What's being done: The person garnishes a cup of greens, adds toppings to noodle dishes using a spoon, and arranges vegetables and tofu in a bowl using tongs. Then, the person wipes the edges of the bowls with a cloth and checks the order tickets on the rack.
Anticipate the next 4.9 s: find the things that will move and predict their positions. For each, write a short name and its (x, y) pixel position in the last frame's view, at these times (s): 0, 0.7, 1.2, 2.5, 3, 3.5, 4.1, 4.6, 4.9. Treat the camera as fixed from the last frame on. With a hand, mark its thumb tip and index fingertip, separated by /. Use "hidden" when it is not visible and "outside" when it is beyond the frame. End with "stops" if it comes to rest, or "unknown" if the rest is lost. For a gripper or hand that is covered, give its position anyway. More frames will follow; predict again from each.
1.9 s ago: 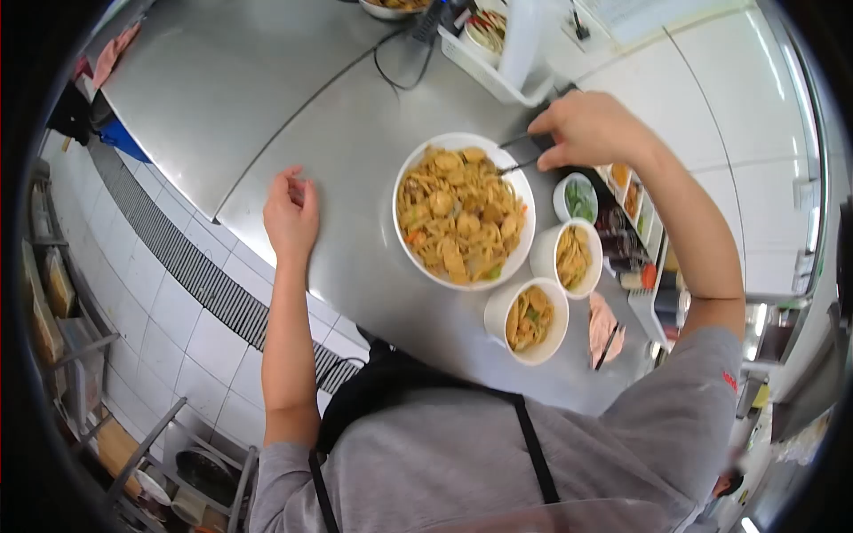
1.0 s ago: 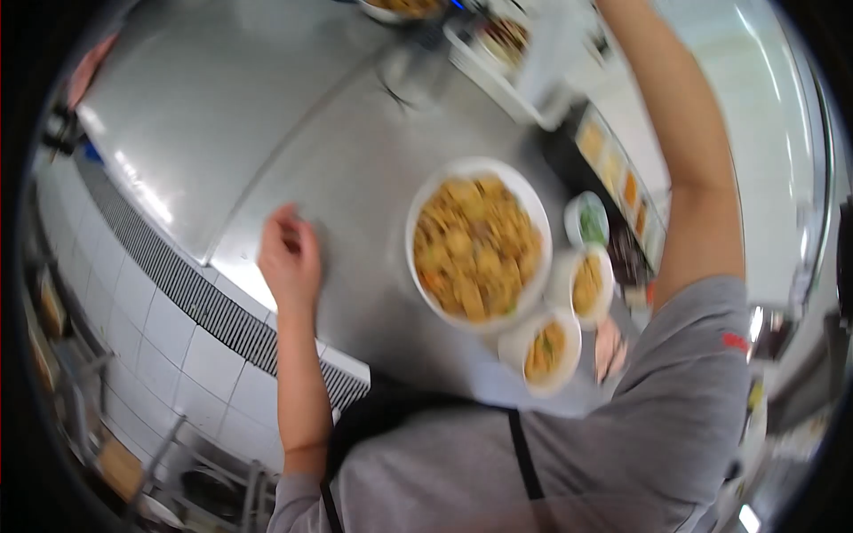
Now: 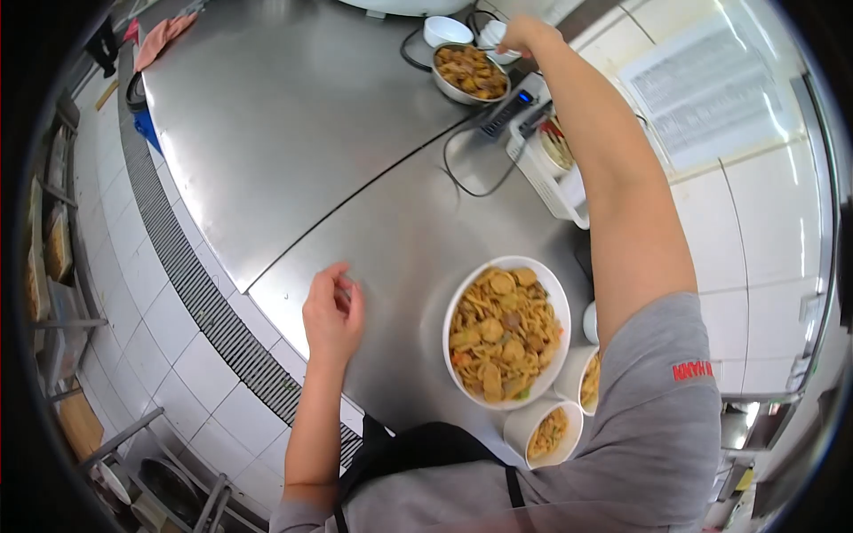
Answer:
metal tongs: (488, 49) (538, 46) (470, 60) (651, 249) (642, 251) (639, 254) (633, 255) (637, 248) (637, 248)
left hand: (354, 282)/(345, 265) (361, 286)/(352, 270) (356, 284)/(346, 267) (369, 285)/(362, 267) (365, 280)/(358, 264) (361, 331)/(357, 319) (378, 334)/(372, 322) (457, 435)/(452, 418) (530, 445)/(519, 420)
right hand: (502, 49)/(513, 40) (551, 51)/(562, 49) (490, 61)/(499, 46) (662, 267)/(665, 243) (696, 315)/(694, 312) (661, 275)/(659, 266) (654, 249)/(651, 245) (673, 329)/(670, 328) (664, 332)/(663, 328)

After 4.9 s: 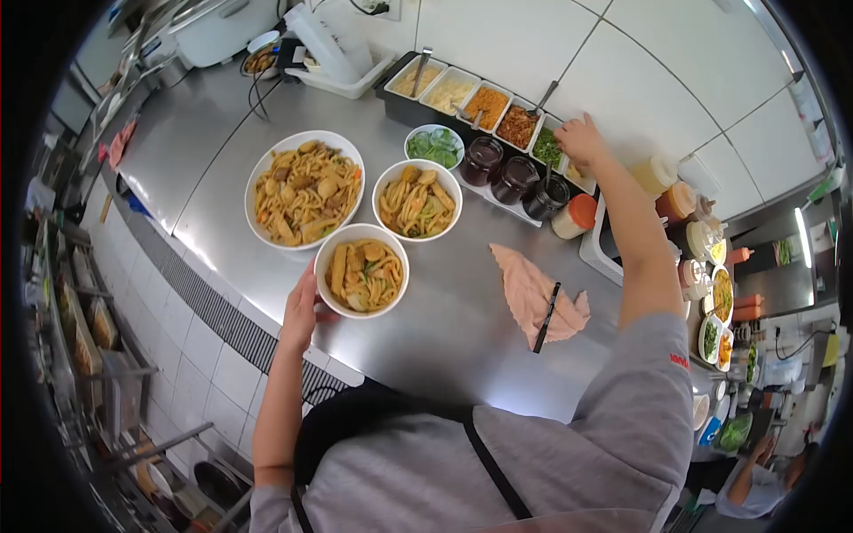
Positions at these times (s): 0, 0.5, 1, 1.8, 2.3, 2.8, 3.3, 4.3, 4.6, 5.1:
paper cup of noodles: (363, 272) (402, 299) (474, 280) stops
metal spoon: (552, 128) (561, 140) (570, 153) (303, 160) (509, 83) (536, 136) (544, 123) (377, 109) hidden hidden
left hand: (319, 277)/(317, 258) (376, 325)/(367, 317) (306, 283)/(302, 274) (287, 278)/(279, 270) (289, 277)/(281, 268) (290, 276)/(282, 269) (290, 277)/(282, 269) (293, 278)/(285, 270) stops
right hand: (563, 142)/(562, 140) (567, 153)/(568, 155) (588, 156)/(576, 150) (324, 153)/(312, 149) (537, 88)/(525, 85) (535, 123)/(535, 125) (554, 118)/(543, 113) (423, 115)/(413, 104) (574, 146)/(575, 145) (538, 324)/(553, 312)

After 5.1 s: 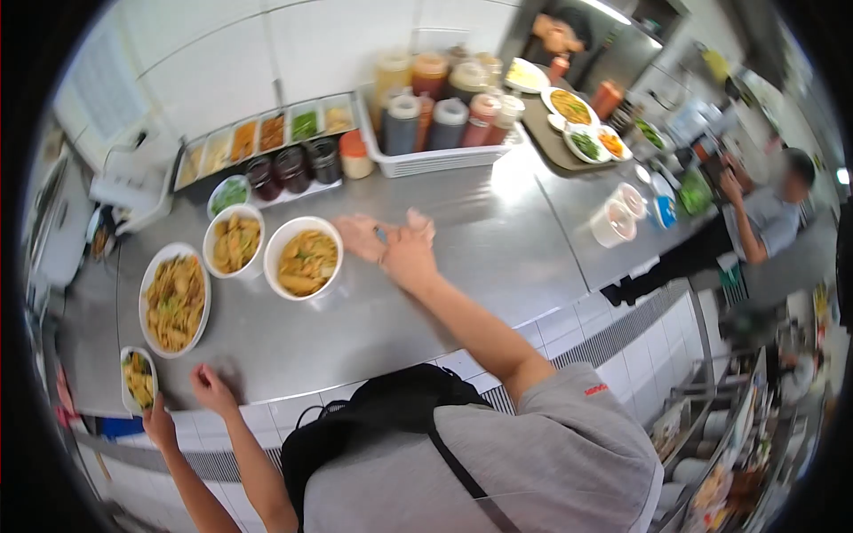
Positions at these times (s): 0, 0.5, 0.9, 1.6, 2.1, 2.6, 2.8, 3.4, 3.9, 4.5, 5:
pink cloth: (377, 236) (428, 375) (494, 366) (571, 295) (574, 300) (559, 294) (589, 292) (579, 319) (555, 330) (284, 460) (209, 388)
black marker pen: (384, 236) (454, 346) (544, 347) (637, 328) (595, 316) (585, 332) (611, 289) (600, 333) (579, 259) (495, 219) (495, 219)
left hand: (204, 362)/(203, 361) (440, 379)/(445, 353) (540, 341)/(539, 341) (564, 282)/(557, 275) (615, 294)/(615, 280) (599, 267)/(596, 273) (648, 268)/(651, 279) (633, 320)/(635, 301) (599, 333)/(600, 320) (271, 446)/(262, 437) (188, 400)/(177, 405)
right hand: (388, 250)/(392, 232) (463, 366)/(450, 355) (565, 359)/(567, 341) (650, 331)/(655, 317) (614, 317)/(609, 309) (603, 332)/(600, 312) (623, 294)/(631, 266) (607, 325)/(615, 302) (585, 272)/(580, 251) (392, 280)/(388, 267) (195, 314)/(200, 298)

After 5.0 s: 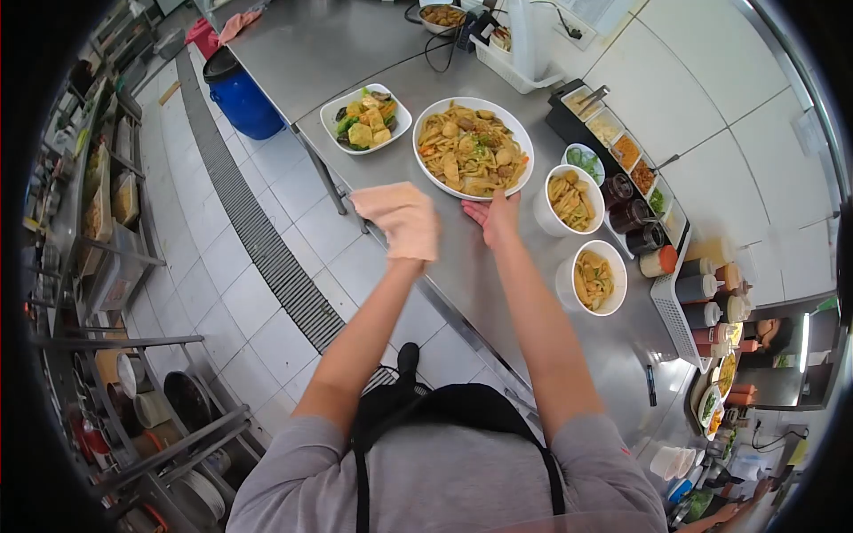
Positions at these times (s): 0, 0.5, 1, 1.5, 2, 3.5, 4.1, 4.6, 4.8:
large white bowl of noodles: (472, 148) (472, 238) (488, 264) (491, 261) (488, 254) (508, 352) (656, 421) (678, 415) (676, 413)
pink cloth: (401, 219) (393, 219) (410, 238) (413, 237) (410, 263) (554, 321) (668, 458) (646, 457) (636, 453)
left hand: (390, 206)/(377, 195) (391, 228)/(400, 205) (424, 230)/(424, 213) (416, 244)/(428, 215) (424, 266)/(427, 225) (567, 329)/(581, 303) (666, 452)/(674, 453) (662, 440)/(660, 449) (653, 431)/(650, 441)
right hand: (491, 184)/(499, 179) (493, 287)/(506, 267) (519, 322)/(528, 308) (528, 308)/(539, 291) (506, 322)/(515, 308) (520, 393)/(523, 349) (651, 464)/(652, 442) (668, 449)/(672, 438) (668, 443)/(671, 432)

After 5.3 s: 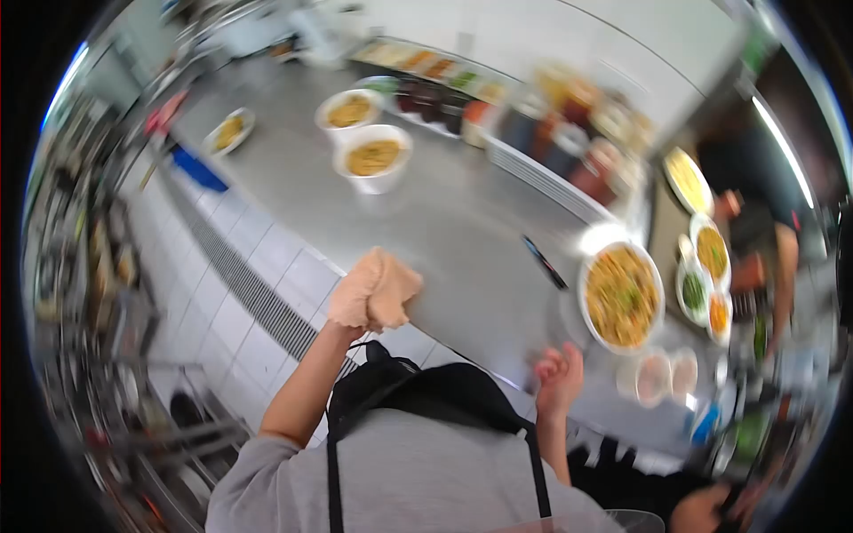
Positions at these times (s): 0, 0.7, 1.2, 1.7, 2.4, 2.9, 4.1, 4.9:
metal tongs: (374, 41) (374, 41) (374, 41) (374, 41) (374, 41) (374, 41) hidden (506, 266)
pink cloth: (375, 289) (196, 186) (207, 149) (246, 178) (323, 218) (337, 264) (276, 127) (363, 230)
square bowl of tofu and vegetables: (231, 131) (231, 131) (233, 140) (271, 195) (462, 264) (491, 260) stops
left hand: (367, 252)/(389, 270) (206, 191)/(202, 184) (210, 146)/(213, 144) (254, 178)/(255, 179) (344, 206)/(345, 210) (353, 264)/(349, 265) (292, 115)/(293, 120) (388, 233)/(386, 232)
right hand: (576, 348)/(564, 339) (252, 128)/(256, 132) (253, 134)/(257, 134) (296, 191)/(299, 186) (499, 262)/(501, 252) (499, 166)/(503, 178) (417, 51)/(447, 49) (514, 274)/(531, 264)

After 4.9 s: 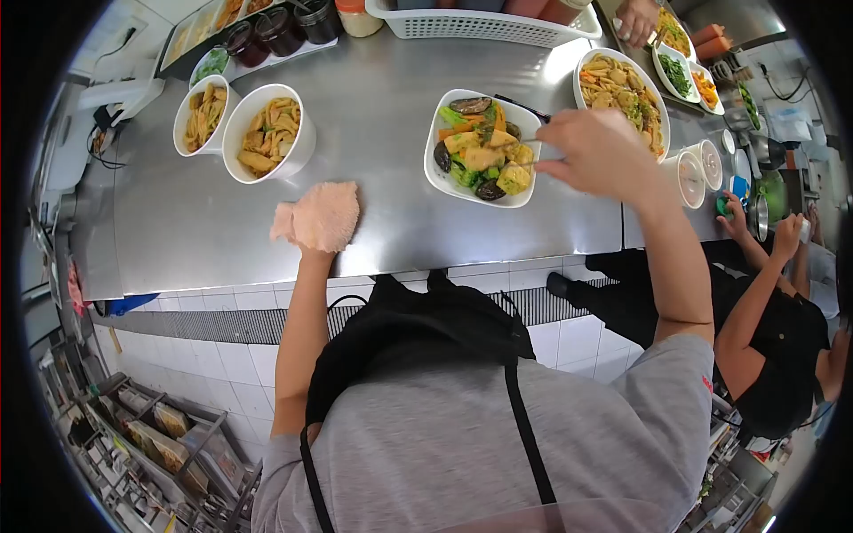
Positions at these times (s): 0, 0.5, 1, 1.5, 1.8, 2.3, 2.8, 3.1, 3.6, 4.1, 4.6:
metal tongs: (520, 153) (498, 130) (539, 142) (521, 133) (545, 178) (535, 151) (547, 151) (549, 124) (520, 103) (525, 126) (502, 106)
right hand: (544, 162)/(554, 139) (511, 132)/(525, 113) (565, 154)/(573, 132) (549, 141)/(553, 111) (573, 193)/(582, 169) (563, 165)/(567, 138) (578, 163)/(582, 138) (572, 131)/(583, 112) (539, 108)/(555, 92) (550, 132)/(560, 124) (525, 107)/(531, 85)

